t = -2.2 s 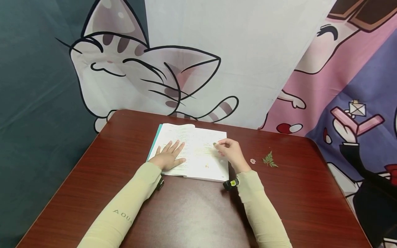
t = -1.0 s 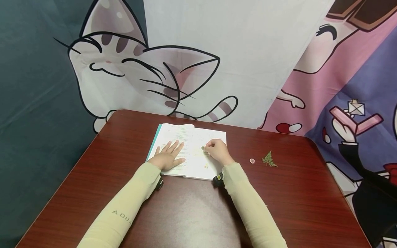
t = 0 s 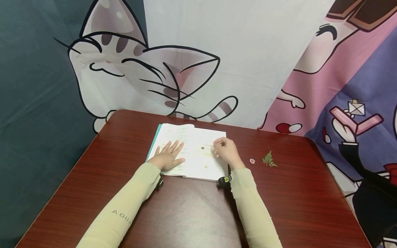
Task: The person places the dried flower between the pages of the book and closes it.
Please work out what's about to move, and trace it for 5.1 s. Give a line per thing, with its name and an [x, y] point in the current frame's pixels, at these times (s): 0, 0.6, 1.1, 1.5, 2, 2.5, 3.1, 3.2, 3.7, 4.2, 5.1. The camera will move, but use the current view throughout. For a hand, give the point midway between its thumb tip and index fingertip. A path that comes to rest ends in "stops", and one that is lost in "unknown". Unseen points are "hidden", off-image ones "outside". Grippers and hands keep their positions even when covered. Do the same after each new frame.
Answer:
right hand: [214, 145] [226, 148] [226, 149] [227, 145] [227, 144] [221, 139] unknown

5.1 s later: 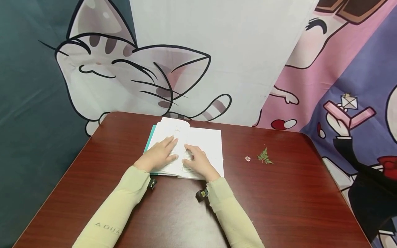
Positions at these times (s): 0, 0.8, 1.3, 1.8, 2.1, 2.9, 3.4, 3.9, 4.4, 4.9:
right hand: [183, 153] [185, 154] [204, 145] [227, 146] [241, 149] [249, 160] stops

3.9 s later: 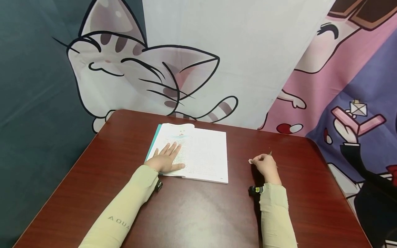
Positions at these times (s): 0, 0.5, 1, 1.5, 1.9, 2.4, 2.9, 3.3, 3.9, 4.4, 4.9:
small pink dried flower: [251, 161] [250, 161] [250, 161] [250, 161] [250, 161] [248, 158] [240, 153] [235, 150] [224, 150] [210, 147] [203, 146]
right hand: [254, 162] [254, 163] [254, 163] [252, 163] [251, 164] [249, 160] [241, 154] [235, 151] [224, 150] [210, 147] [203, 146]

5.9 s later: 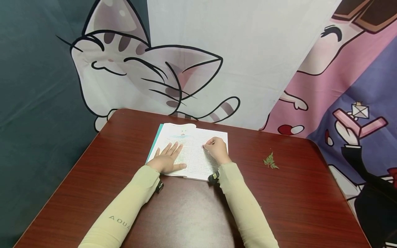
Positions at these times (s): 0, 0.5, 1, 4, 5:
right hand: [205, 146] [212, 146] [226, 149] [188, 154] [189, 155]

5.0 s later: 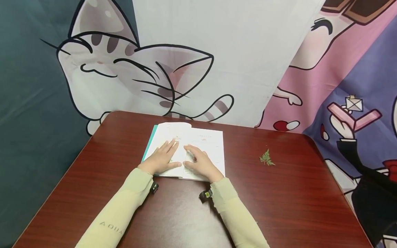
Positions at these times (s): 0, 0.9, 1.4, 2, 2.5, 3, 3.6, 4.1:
green pressed fern leaf: [267, 158] [267, 158] [267, 158] [265, 158] [264, 158] [266, 158] [264, 156] [260, 149]
right hand: [183, 155] [196, 151] [227, 139] [260, 146] [270, 157] [269, 162] [266, 161] [260, 156]

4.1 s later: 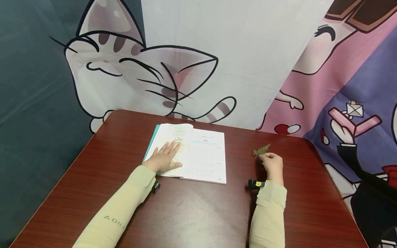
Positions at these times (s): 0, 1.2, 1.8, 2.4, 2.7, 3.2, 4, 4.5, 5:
green pressed fern leaf: [262, 151] [236, 141] [218, 143] [204, 150] stops
right hand: [261, 158] [237, 145] [220, 147] [206, 154] [205, 156] [204, 154] [201, 155] [182, 170] [181, 167]

